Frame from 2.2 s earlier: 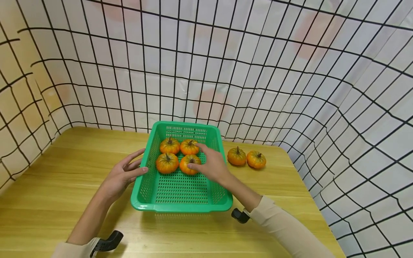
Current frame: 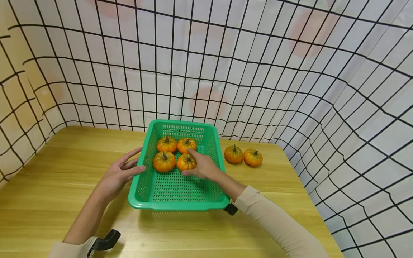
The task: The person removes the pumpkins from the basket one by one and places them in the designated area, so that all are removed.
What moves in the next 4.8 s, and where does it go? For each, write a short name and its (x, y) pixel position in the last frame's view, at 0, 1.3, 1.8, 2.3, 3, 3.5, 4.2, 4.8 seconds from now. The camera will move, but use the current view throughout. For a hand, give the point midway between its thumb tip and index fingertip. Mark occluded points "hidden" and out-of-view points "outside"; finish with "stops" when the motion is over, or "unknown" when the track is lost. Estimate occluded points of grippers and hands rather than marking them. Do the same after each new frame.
small orange pumpkin: (187, 163) (186, 162) (188, 157) (191, 152) (205, 148) (217, 145) (236, 149) (237, 164)
right hand: (188, 160) (188, 159) (189, 155) (192, 151) (204, 146) (217, 143) (237, 147) (239, 162)

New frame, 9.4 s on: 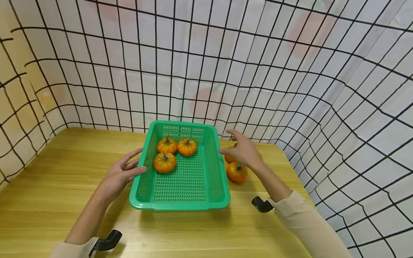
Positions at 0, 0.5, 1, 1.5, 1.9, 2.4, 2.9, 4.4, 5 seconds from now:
right hand: (226, 140) (206, 136) (188, 138) (177, 140) (172, 146) (169, 152) (167, 157) stops

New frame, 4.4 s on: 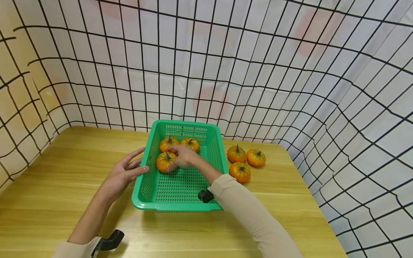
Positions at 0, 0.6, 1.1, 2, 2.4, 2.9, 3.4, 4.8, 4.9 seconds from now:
small orange pumpkin: (166, 163) (167, 162) (170, 158) (187, 149) (206, 147) (232, 147) (252, 153) (265, 174) (265, 175)
right hand: (168, 159) (168, 159) (172, 155) (190, 147) (208, 145) (234, 145) (253, 150) (266, 171) (266, 171)

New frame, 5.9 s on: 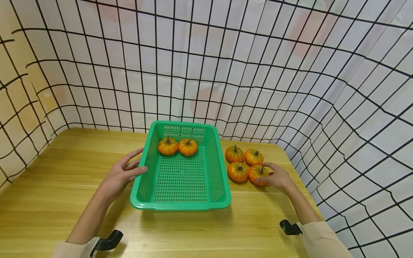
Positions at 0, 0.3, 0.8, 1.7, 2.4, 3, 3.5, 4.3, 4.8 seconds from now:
right hand: (260, 171) (261, 171) (261, 170) (261, 156) (243, 142) (216, 136) (202, 132) (191, 129) (191, 133)

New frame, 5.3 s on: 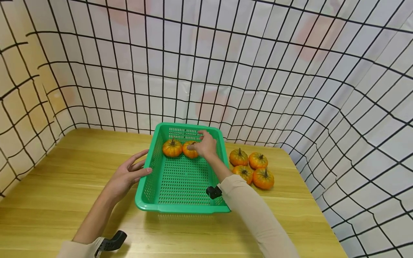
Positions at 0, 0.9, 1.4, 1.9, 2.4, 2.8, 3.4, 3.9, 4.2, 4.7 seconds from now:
small orange pumpkin: (192, 150) (192, 150) (191, 149) (191, 149) (191, 149) (192, 149) (193, 147) (194, 143) stops

